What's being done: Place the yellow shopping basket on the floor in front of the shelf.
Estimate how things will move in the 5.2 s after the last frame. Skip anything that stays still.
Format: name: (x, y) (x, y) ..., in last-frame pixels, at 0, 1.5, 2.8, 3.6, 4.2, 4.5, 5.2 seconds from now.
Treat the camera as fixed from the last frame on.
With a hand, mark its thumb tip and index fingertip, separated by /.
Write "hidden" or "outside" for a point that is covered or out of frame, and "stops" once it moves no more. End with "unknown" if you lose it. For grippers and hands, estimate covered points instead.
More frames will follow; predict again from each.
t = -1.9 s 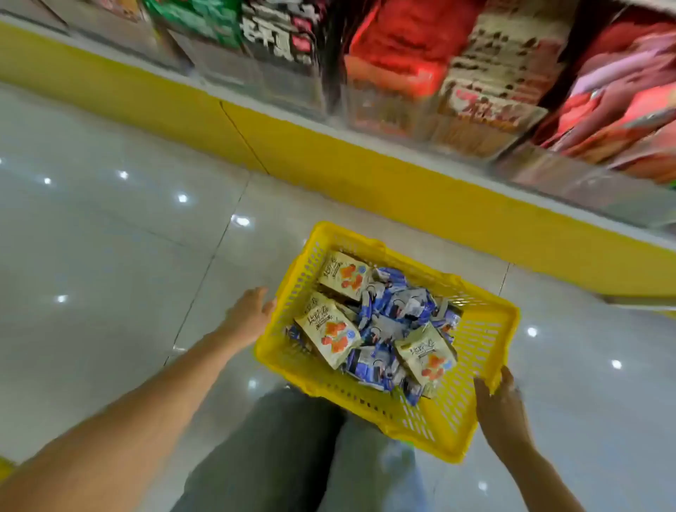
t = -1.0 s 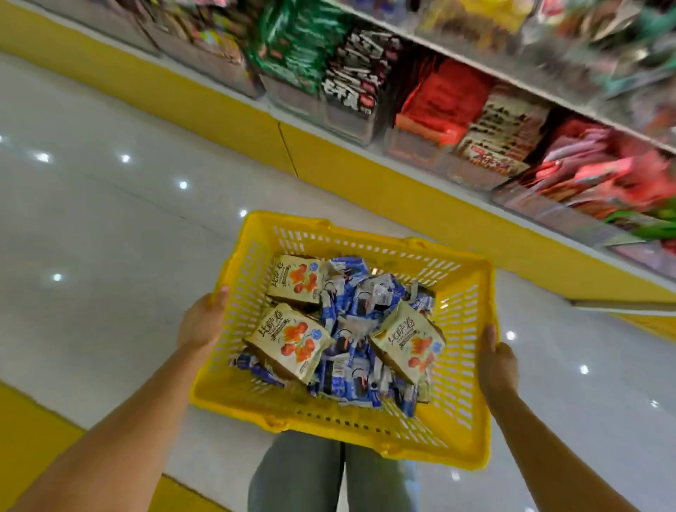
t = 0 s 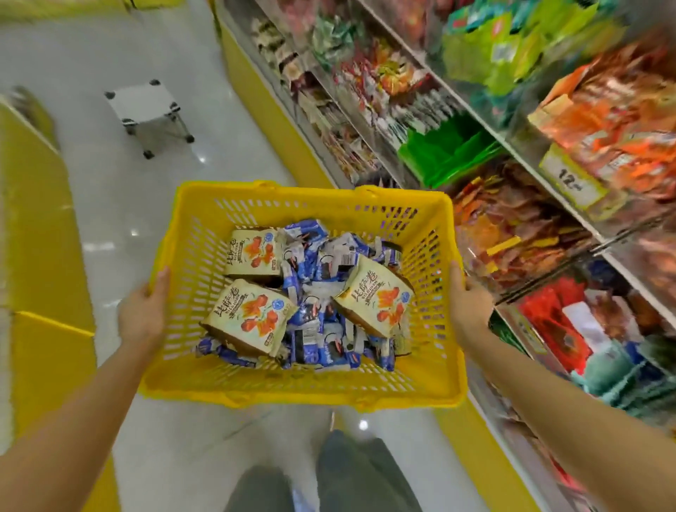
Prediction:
yellow shopping basket: (311, 296) (93, 15) outside outside outside outside (194, 49)
left hand: (161, 268)/(169, 293) outside outside outside outside outside (184, 31)/(185, 41)
right hand: (456, 260)/(463, 295) outside/(191, 15) outside outside outside/(195, 4) (198, 7)/(186, 13) (218, 61)/(214, 75)

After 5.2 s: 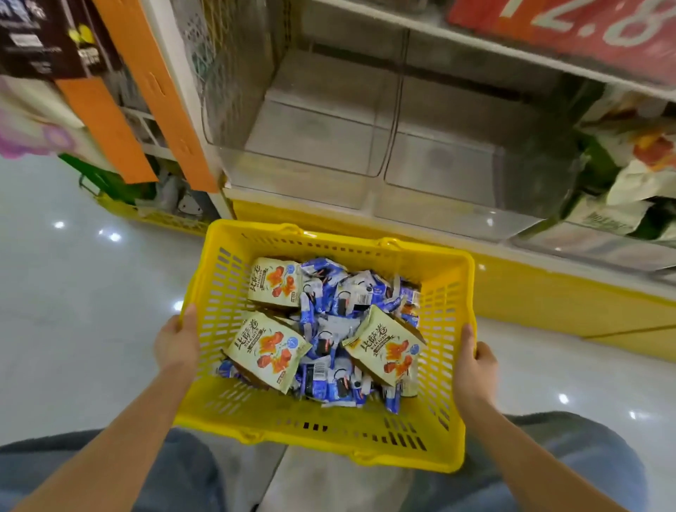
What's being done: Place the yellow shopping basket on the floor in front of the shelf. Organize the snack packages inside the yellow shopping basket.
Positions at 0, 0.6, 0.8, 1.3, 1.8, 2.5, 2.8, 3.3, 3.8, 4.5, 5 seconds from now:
cream and brown snack bag: (267, 350) (267, 350) (267, 350) (286, 351) (294, 350) (252, 338) (285, 354) (270, 320) (271, 326) stops
cream and brown snack bag: (384, 346) (384, 346) (384, 346) (376, 325) (380, 371) (284, 287) stops
blue and white cookie packet: hidden hidden hidden hidden hidden hidden hidden hidden (251, 373) (251, 373) (204, 345)
left hand: (187, 304)/(194, 320) (220, 306)/(218, 324) (221, 309)/(212, 321) (283, 346)/(269, 328) (300, 352)/(281, 338) (243, 335)/(224, 317) (239, 323)/(236, 312) (221, 334)/(222, 347) (216, 329)/(224, 343) (213, 336)/(212, 331) (198, 323)/(194, 325)
right hand: (470, 325)/(456, 352) (446, 335)/(440, 350) (443, 337)/(439, 351) (371, 351)/(387, 320) (352, 369)/(370, 341) (283, 293)/(295, 279) (285, 355)/(295, 332) (276, 315)/(287, 290) (243, 370)/(250, 365) (250, 371)/(250, 367) (250, 362)/(241, 357)

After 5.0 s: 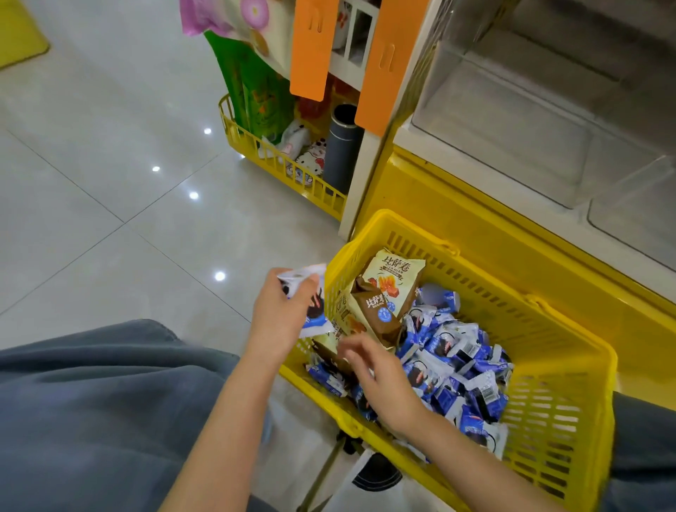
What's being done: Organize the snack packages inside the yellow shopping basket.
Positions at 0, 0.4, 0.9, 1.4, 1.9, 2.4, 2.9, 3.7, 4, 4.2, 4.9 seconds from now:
blue and white cookie packet: (306, 301) (306, 294) (314, 292) (365, 323) (439, 371) hidden hidden hidden hidden hidden hidden
blue and white cookie packet: (325, 377) (320, 369) (321, 374) (380, 390) (469, 385) hidden hidden hidden hidden hidden hidden
blue and white cookie packet: hidden hidden hidden hidden (334, 375) (324, 365) (320, 365) (378, 378) (450, 389) (483, 413) (471, 383)
left hand: (310, 271)/(304, 273) (306, 265)/(300, 268) (313, 270)/(298, 266) (368, 302)/(356, 292) (447, 381)/(446, 349) (309, 305)/(313, 311) (308, 304)/(312, 313) (328, 310)/(323, 295) (454, 383)/(447, 375) (451, 396)/(443, 378) (455, 382)/(439, 337)
right hand: (344, 348)/(334, 338) (320, 376)/(323, 356) (322, 381)/(326, 367) (388, 390)/(384, 368) (466, 392)/(472, 384) (328, 364)/(324, 350) (319, 366)/(324, 374) (389, 368)/(387, 366) (463, 367)/(454, 363) (479, 389)/(488, 377) (449, 391)/(491, 355)

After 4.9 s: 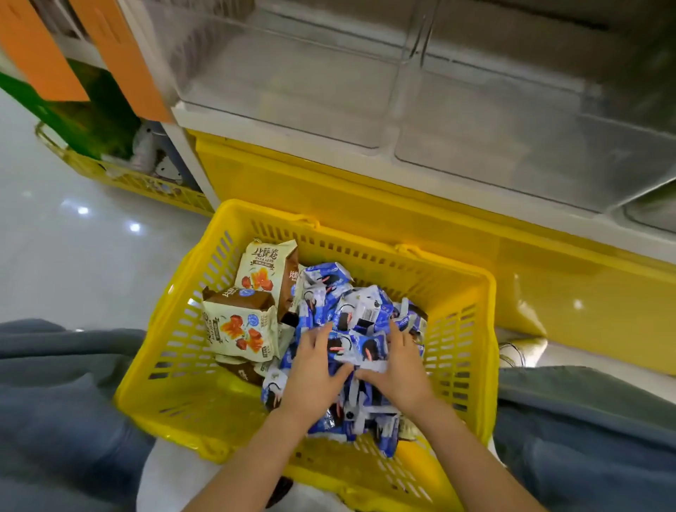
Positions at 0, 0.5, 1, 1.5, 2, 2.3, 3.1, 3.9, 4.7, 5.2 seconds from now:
blue and white cookie packet: hidden hidden (319, 341) (321, 350) (299, 335) (304, 342) (342, 308) (342, 308) hidden hidden
blue and white cookie packet: hidden hidden (380, 387) (356, 370) (303, 333) (308, 338) hidden hidden hidden hidden
blue and white cookie packet: hidden hidden hidden hidden hidden hidden hidden (294, 397) (283, 333) (359, 286)
blue and white cookie packet: hidden hidden hidden hidden hidden hidden hidden (332, 407) (329, 410) (411, 299)
left hand: (353, 357)/(331, 316) (344, 373)/(332, 337) (314, 327)/(325, 327) (322, 334)/(321, 330) (315, 337)/(302, 314) (320, 346)/(305, 323) (348, 373)/(350, 355) (300, 397)/(298, 384) (284, 315)/(290, 307) (362, 292)/(354, 272)
right hand: (350, 368)/(392, 315) (350, 363)/(367, 337) (384, 340)/(404, 315) (362, 350)/(366, 352) (356, 371)/(377, 354) (348, 375)/(365, 360) (384, 388)/(389, 361) (399, 324)/(422, 311) (319, 415)/(334, 380) (417, 302)/(433, 283)

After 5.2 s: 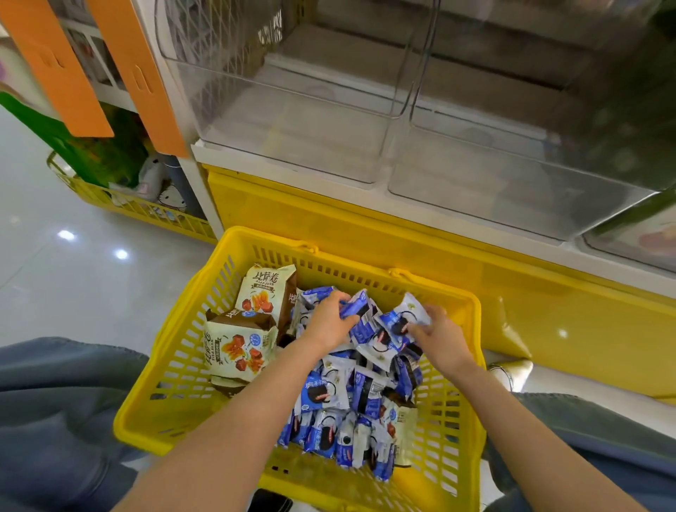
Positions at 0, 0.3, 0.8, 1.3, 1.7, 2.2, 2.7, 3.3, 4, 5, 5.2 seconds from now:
blue and white cookie packet: (354, 308) (339, 316) (339, 316) (339, 316) (339, 316) (339, 316) (339, 316) hidden hidden hidden hidden
blue and white cookie packet: (325, 386) (325, 386) (324, 390) (340, 381) (325, 388) (298, 395) (288, 389) (359, 312) (330, 303) stops
blue and white cookie packet: hidden hidden (258, 423) (286, 400) (305, 387) (289, 368) (281, 366) hidden hidden hidden hidden
blue and white cookie packet: hidden hidden hidden hidden hidden hidden hidden hidden hidden (348, 382) (334, 389)
left hand: (357, 313)/(349, 295) (323, 360)/(331, 351) (246, 423)/(260, 401) (279, 380)/(275, 390) (321, 415)/(316, 377) (305, 379)/(285, 359) (297, 373)/(284, 362) (356, 300)/(338, 286) (330, 421)/(322, 398) (319, 374)/(321, 376) (321, 363)/(338, 375)
right hand: (409, 323)/(423, 305) (370, 360)/(361, 346) (323, 401)/(337, 374) (341, 386)/(349, 366) (330, 396)/(332, 388) (352, 429)/(370, 420) (372, 419)/(378, 425) (385, 310)/(392, 297) (332, 446)/(359, 415) (360, 379)/(365, 387) (342, 384)/(351, 392)

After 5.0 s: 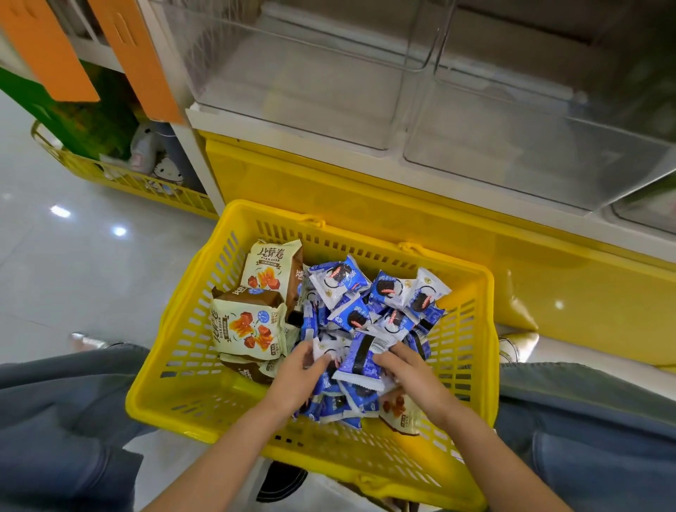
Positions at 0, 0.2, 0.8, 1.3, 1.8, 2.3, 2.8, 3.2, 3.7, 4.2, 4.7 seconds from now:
cream and brown snack bag: (399, 411) (399, 411) (399, 411) (399, 411) (399, 411) (399, 411) (399, 411) (397, 405) (406, 390) (288, 370) (212, 288)
blue and white cookie packet: (362, 359) (350, 363) (318, 342) (282, 319) (266, 312) (308, 263) (331, 244) (316, 266) (316, 266) (316, 266) hidden
left hand: (329, 350)/(331, 352) (331, 340)/(348, 351) (339, 354)/(340, 337) (303, 332)/(305, 313) (289, 324)/(287, 305) (334, 272)/(322, 256) (336, 249)/(314, 227) (341, 310)/(340, 285) (356, 327)/(345, 315) (322, 318)/(295, 292) (159, 271)/(160, 263)
right hand: (371, 354)/(376, 362) (354, 360)/(363, 368) (349, 339)/(347, 323) (309, 407)/(320, 396) (290, 387)/(311, 374) (370, 332)/(387, 316) (390, 291)/(405, 271) (404, 387)/(409, 373) (414, 356)/(416, 358) (345, 364)/(350, 352) (271, 274)/(284, 272)

